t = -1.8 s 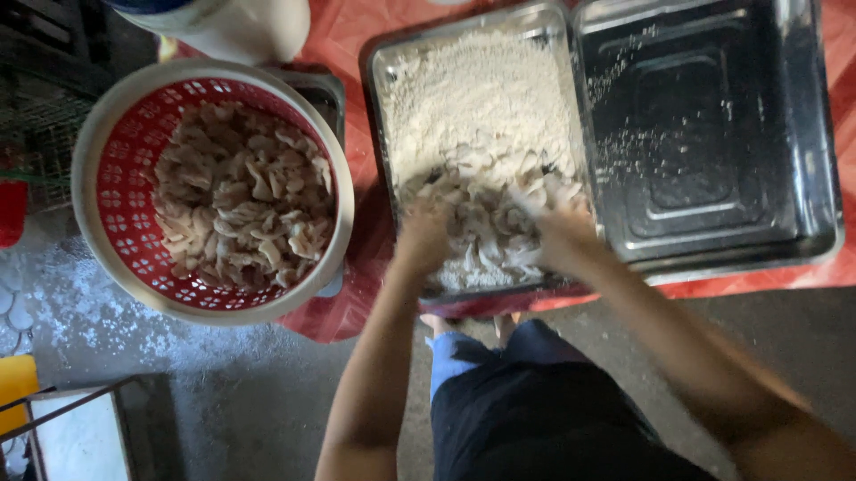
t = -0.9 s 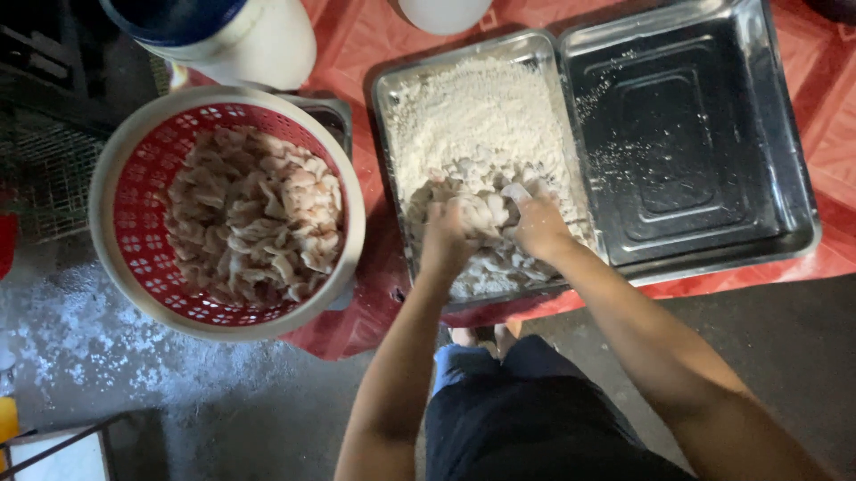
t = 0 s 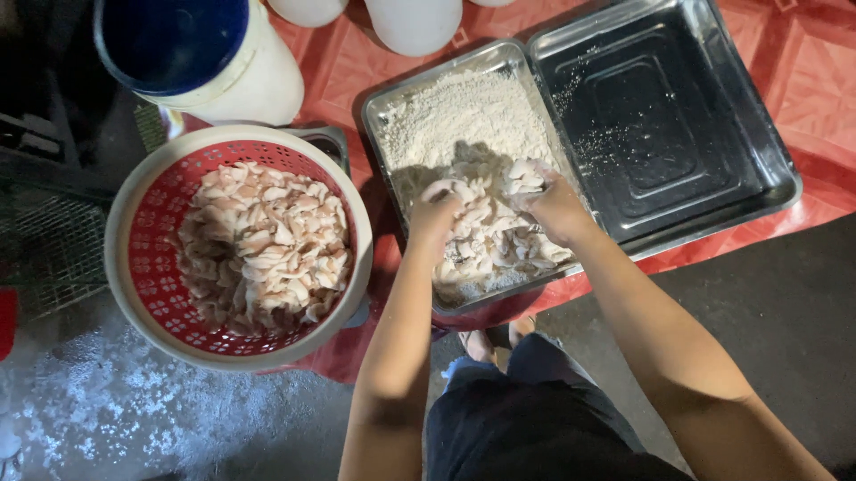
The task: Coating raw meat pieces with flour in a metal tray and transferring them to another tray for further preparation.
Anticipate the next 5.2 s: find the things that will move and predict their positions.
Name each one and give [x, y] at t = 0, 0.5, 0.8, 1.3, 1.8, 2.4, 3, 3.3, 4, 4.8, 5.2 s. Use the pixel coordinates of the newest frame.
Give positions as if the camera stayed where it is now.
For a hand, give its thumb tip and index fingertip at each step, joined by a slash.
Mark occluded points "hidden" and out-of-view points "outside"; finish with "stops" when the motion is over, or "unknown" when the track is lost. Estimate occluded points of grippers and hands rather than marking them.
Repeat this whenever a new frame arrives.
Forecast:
handful of floured meat pieces: [492, 203] [486, 198] [481, 199] [631, 132] [638, 125] [638, 125] [638, 125] [638, 125] [638, 125] [638, 125] hidden
handful of floured meat pieces: hidden hidden hidden hidden hidden [501, 190] [472, 201] [476, 179] [480, 179] [473, 202] [644, 123]
left hand: [460, 205]/[459, 187] [498, 175]/[477, 182] [493, 173]/[463, 175] [649, 114]/[625, 106] [626, 77]/[612, 72] [502, 257]/[457, 216] [464, 217]/[446, 194] [456, 188]/[449, 185] [465, 179]/[489, 190] [472, 197]/[457, 194] [609, 74]/[599, 88]
right hand: [516, 209]/[527, 174] [503, 184]/[503, 176] [482, 178]/[494, 169] [639, 102]/[641, 98] [634, 138]/[643, 137] [501, 209]/[503, 173] [499, 244]/[488, 198] [522, 203]/[537, 166] [498, 173]/[481, 177] [474, 221]/[474, 229] [637, 162]/[638, 153]

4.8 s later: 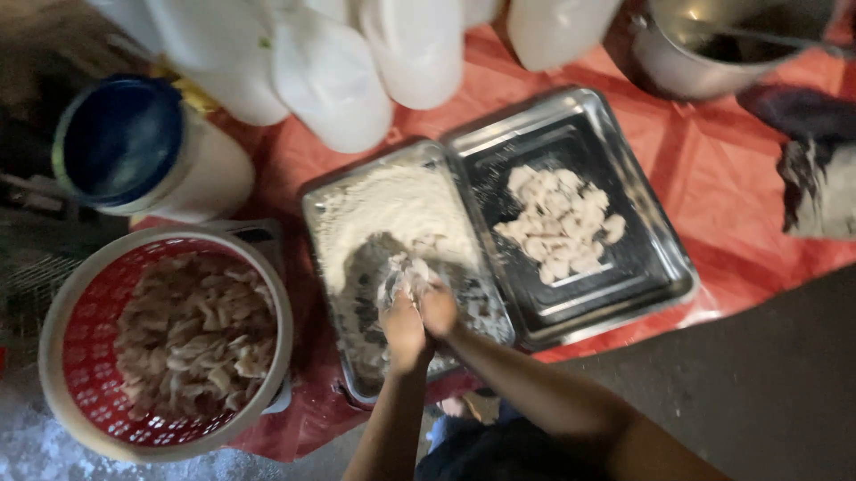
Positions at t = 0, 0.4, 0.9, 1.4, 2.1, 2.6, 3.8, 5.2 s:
handful of floured meat pieces: [409, 283] [555, 219] [545, 200] [522, 210] hidden hidden hidden hidden
handful of floured meat pieces: hidden hidden hidden [398, 292] [409, 310] [403, 292] [423, 275] hidden
left hand: [407, 280]/[397, 273] [516, 179]/[515, 185] [367, 268]/[358, 263] [391, 306]/[383, 291] [379, 331]/[384, 297] [373, 268]/[391, 273] [398, 263]/[406, 261] [412, 324]/[390, 283]
right hand: [429, 289]/[431, 296] [578, 238]/[577, 230] [527, 208]/[532, 200] [419, 303]/[417, 283] [420, 350]/[425, 292] [404, 287]/[416, 278] [435, 252]/[419, 260] [418, 288]/[413, 273]

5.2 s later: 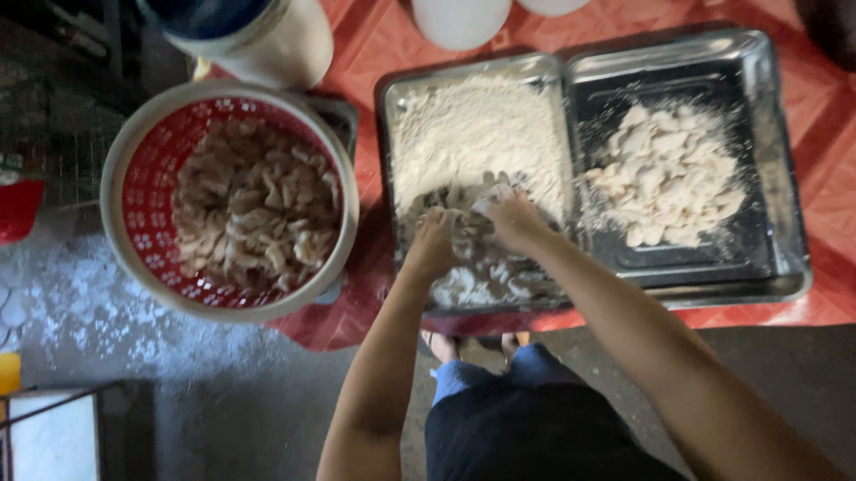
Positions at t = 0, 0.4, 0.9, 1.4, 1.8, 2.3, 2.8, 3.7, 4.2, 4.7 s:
handful of floured meat pieces: [471, 230] [485, 251] [474, 264] [470, 241] [482, 227] [476, 219] [502, 217] [510, 199] [499, 212] [496, 209]
left hand: [473, 265]/[457, 217] [464, 262]/[464, 240] [441, 272]/[439, 263] [458, 271]/[461, 257] [466, 253]/[461, 232] [481, 208]/[495, 200] [495, 211]/[504, 216] [488, 188]/[492, 193] [493, 194]/[501, 195] [496, 189]/[502, 194]
right hand: [489, 229]/[484, 212] [505, 281]/[504, 228] [504, 277]/[511, 254] [481, 240]/[483, 235] [495, 241]/[518, 214] [486, 212]/[480, 197] [515, 229]/[511, 187] [529, 214]/[531, 207] [514, 190]/[509, 202] [503, 191]/[491, 184]

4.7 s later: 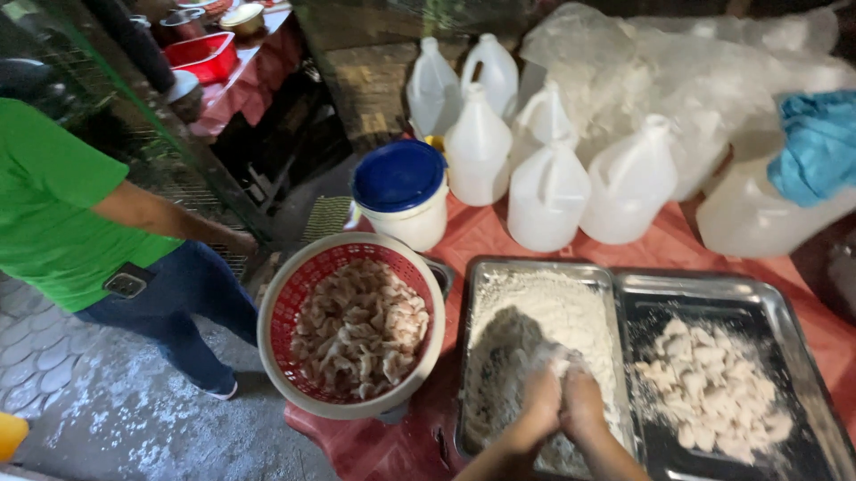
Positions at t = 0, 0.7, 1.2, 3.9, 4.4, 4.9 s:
left hand: [560, 351]/[564, 359] [564, 341]/[569, 349] [555, 362]/[561, 360] outside outside outside
right hand: [569, 352]/[557, 345] [640, 382]/[629, 378] [825, 445]/[800, 431] unknown

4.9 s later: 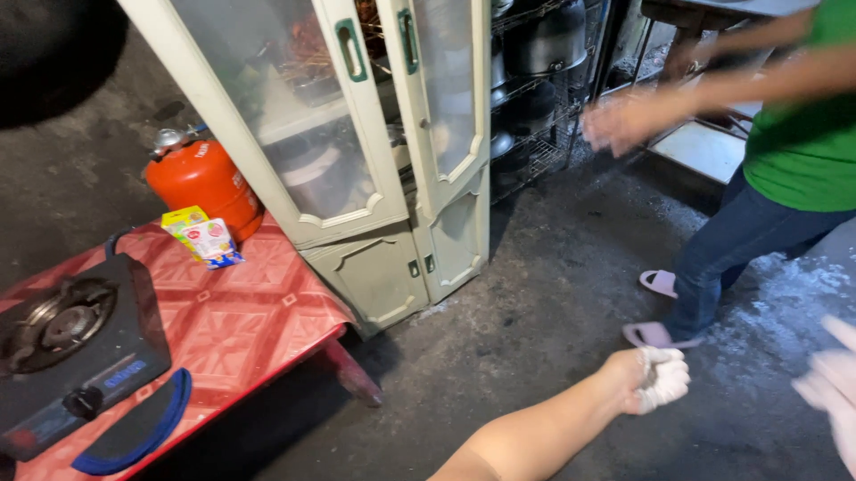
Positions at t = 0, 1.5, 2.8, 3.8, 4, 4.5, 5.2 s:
left hand: [683, 356]/[670, 357] outside outside outside outside outside outside
right hand: [808, 372]/[813, 349] outside outside outside outside outside outside

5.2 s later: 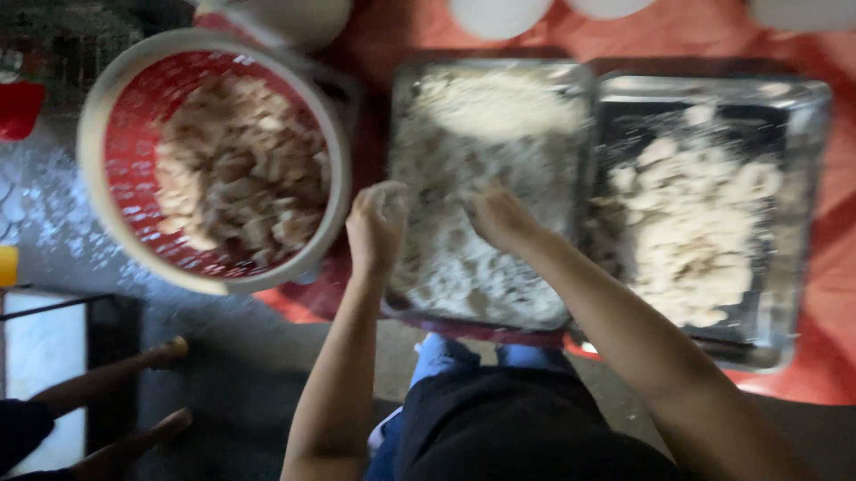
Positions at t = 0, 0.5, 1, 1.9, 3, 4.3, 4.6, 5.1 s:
handful of raw meat pieces: hidden hidden hidden [228, 181] [472, 232] [479, 230] [474, 236] [481, 218]
left hand: [400, 200]/[401, 189] [228, 170]/[226, 157] [214, 216]/[173, 169] [203, 174]/[193, 127] [459, 262]/[457, 195] [445, 183]/[439, 167] [493, 180]/[483, 180] [472, 239]/[462, 196]
right hand: [477, 215]/[470, 210] [574, 233]/[581, 228] [374, 180]/[392, 151] [251, 197]/[250, 131] [478, 247]/[501, 214] [509, 191]/[519, 175] [484, 211]/[489, 194] [499, 234]/[505, 207]

